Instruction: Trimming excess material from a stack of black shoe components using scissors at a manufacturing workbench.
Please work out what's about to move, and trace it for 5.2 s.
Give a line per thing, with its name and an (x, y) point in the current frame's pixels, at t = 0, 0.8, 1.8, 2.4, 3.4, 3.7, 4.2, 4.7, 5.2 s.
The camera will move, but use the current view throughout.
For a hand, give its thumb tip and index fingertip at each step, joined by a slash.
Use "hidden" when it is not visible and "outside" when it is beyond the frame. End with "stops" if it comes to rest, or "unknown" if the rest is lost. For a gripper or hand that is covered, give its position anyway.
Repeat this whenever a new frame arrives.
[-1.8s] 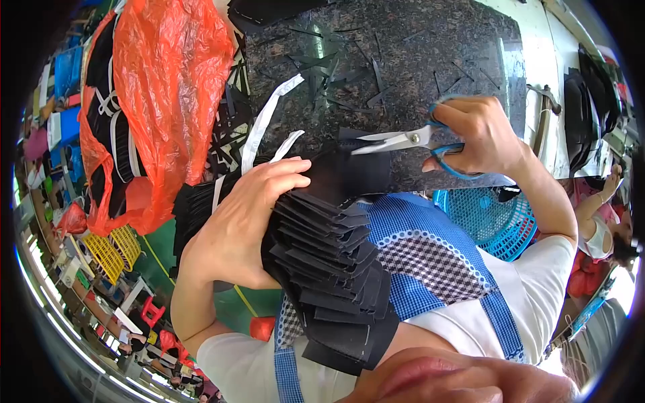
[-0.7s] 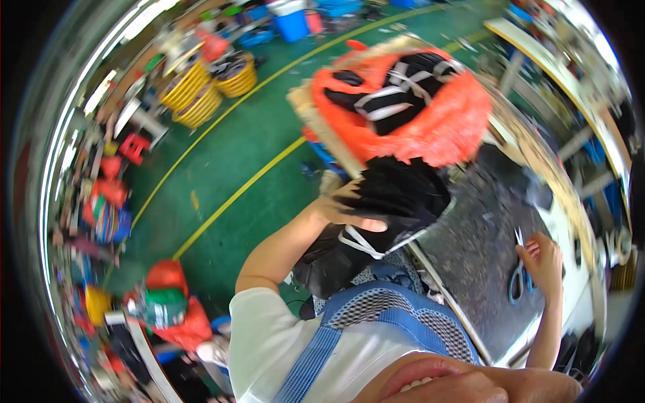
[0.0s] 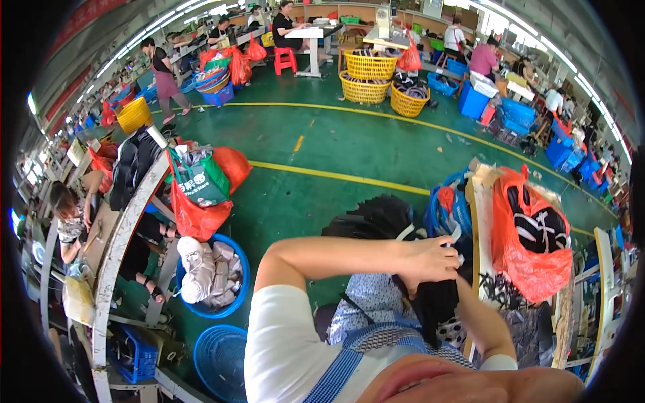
black bundle tied with white ribbon: (413, 257) (424, 204) (551, 255) (575, 249) (539, 273) (544, 254) (540, 248) (544, 246) (545, 242)
red plastic bag: (529, 247) (529, 247) (529, 247) (488, 238) (473, 304) (481, 302) (489, 284) (504, 283) (501, 297)
left hand: (410, 295)/(459, 279) (423, 182)/(401, 180) (534, 222)/(535, 210) (543, 213)/(541, 209) (541, 284)/(570, 284) (539, 265)/(559, 272) (538, 240)/(555, 249) (543, 235)/(558, 245) (542, 233)/(559, 240)
right hand: (421, 241)/(408, 250) (446, 192)/(431, 198) (552, 258)/(551, 259) (581, 245)/(575, 247) (550, 301)/(550, 295) (560, 297)/(561, 301) (553, 275)/(561, 280) (577, 258)/(577, 265) (569, 289)/(570, 293)

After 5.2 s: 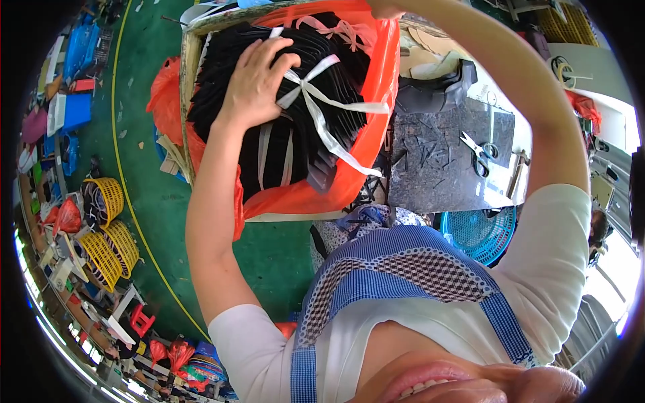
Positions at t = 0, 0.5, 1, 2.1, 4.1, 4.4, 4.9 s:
black bundle tied with white ribbon: (292, 89) (291, 89) (279, 86) (282, 161) stops
red plastic bag: (348, 111) (348, 107) (307, 124) (273, 98) stops
left hand: (273, 88)/(295, 62) (275, 88)/(299, 63) (272, 81)/(295, 56) (366, 172)/(369, 156) (544, 146)/(542, 136) (568, 138)/(554, 133) (572, 139)/(561, 136)
right hand: (378, 16)/(383, 9) (321, 13)/(329, 19) outside (374, 215)/(370, 198) (579, 155)/(570, 153) (568, 138)/(565, 146) (583, 143)/(577, 137)

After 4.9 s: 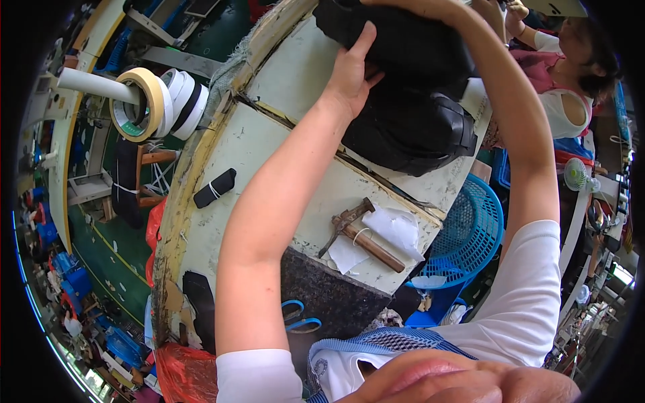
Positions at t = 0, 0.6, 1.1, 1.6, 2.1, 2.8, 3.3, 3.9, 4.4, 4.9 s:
large stack of black shoe pieces: (405, 45) (222, 332) (223, 330) (218, 317) (223, 345) (213, 317) (229, 318) (232, 329) (246, 320) (252, 327)
single black shoe piece: (200, 305) (200, 305) (228, 267) (259, 229) hidden hidden hidden hidden hidden hidden
left hand: (375, 23)/(374, 32) (277, 368)/(229, 326) (250, 344)/(259, 325) (259, 342)/(230, 349) (237, 357)/(214, 365) (250, 330)/(231, 346) (264, 333)/(256, 349) (274, 325)/(246, 341) (215, 333)/(200, 318) (242, 338)/(210, 313)
right hand: outside (231, 381)/(202, 325) (203, 351)/(171, 341) (227, 255)/(207, 221) (239, 348)/(215, 363) (236, 318)/(207, 306) (219, 341)/(200, 330) (212, 370)/(176, 366) (303, 346)/(263, 356) (289, 346)/(268, 363)

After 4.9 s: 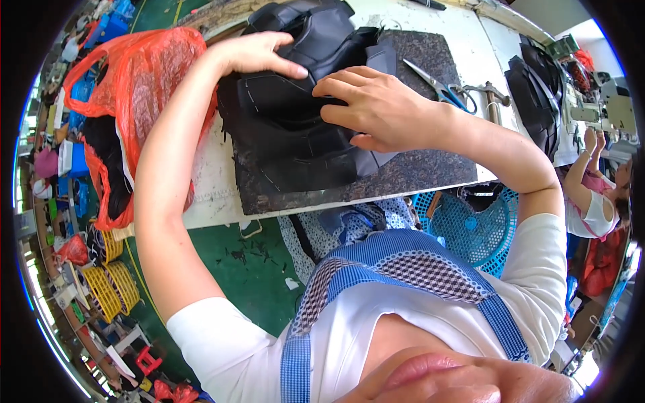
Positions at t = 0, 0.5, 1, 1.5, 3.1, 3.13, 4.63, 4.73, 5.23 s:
large stack of black shoe pieces: (302, 101) (309, 124) (314, 137) (321, 131) (318, 129) (318, 129) (335, 154) stops
left hand: (304, 76)/(294, 45) (317, 57)/outside (352, 201)/(336, 161) (363, 193)/(349, 158) (356, 178)/(349, 159) (357, 179)/(350, 159) (360, 184)/(347, 135) stops
right hand: (357, 126)/(320, 103) (385, 181)/(370, 159) (381, 188)/(358, 152) (380, 188)/(370, 146) (351, 100)/(345, 93) (346, 103)/(341, 97) (317, 51)/(292, 39) (317, 53)/(302, 43) (326, 75)/(311, 64)

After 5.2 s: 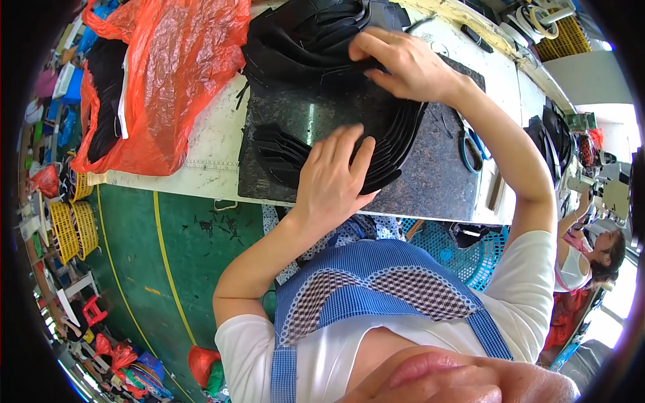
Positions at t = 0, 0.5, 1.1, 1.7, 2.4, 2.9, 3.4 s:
large stack of black shoe pieces: (348, 153) (354, 157) (356, 152) (352, 139) (354, 140) (358, 142) (361, 147)
left hand: (371, 191)/(373, 139) (368, 203)/(379, 148) (369, 203)/(376, 133) (377, 189)/(370, 125) (379, 208)/(373, 118) (377, 207)/(373, 122) (381, 212)/(383, 133)
right hand: (374, 76)/(364, 60) (352, 52)/(334, 30) (355, 49)/(348, 37) (368, 103)/(355, 91) (361, 6)/outside (359, 44)/(356, 31) (361, 27)/(350, 5)

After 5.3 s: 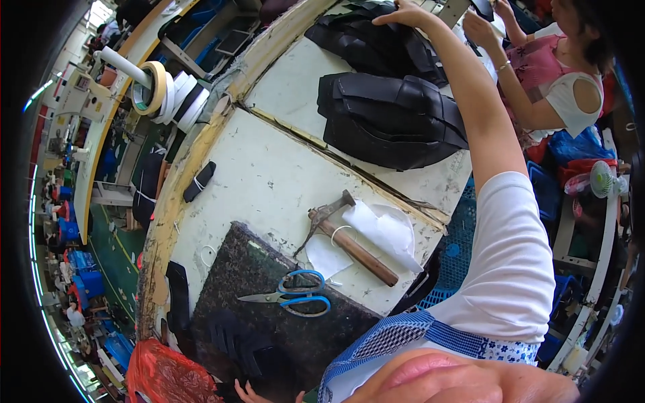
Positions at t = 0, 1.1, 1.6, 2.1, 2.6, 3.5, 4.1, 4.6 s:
large stack of black shoe pieces: (252, 353) (262, 358) (265, 364) (262, 361) (263, 362) (260, 363) (261, 367) (250, 354)
small stack of black shoe pieces: (373, 45) (145, 295) (196, 315) (212, 323) (211, 331) hidden hidden hidden
left hand: (287, 389)/(257, 385) (300, 373)/(245, 365) (309, 376)/(253, 363) (306, 365)/(249, 359) (305, 367)/(248, 359) (304, 372)/(252, 360) (284, 376)/(223, 365) (259, 364)/(216, 340)
right hand: (373, 24)/(378, 0) (147, 315)/(96, 290) (192, 314)/(176, 294) (215, 316)/(200, 308) (225, 327)/(200, 315) (231, 364)/(230, 348) (288, 363)/(237, 347) (261, 335)/(256, 307)

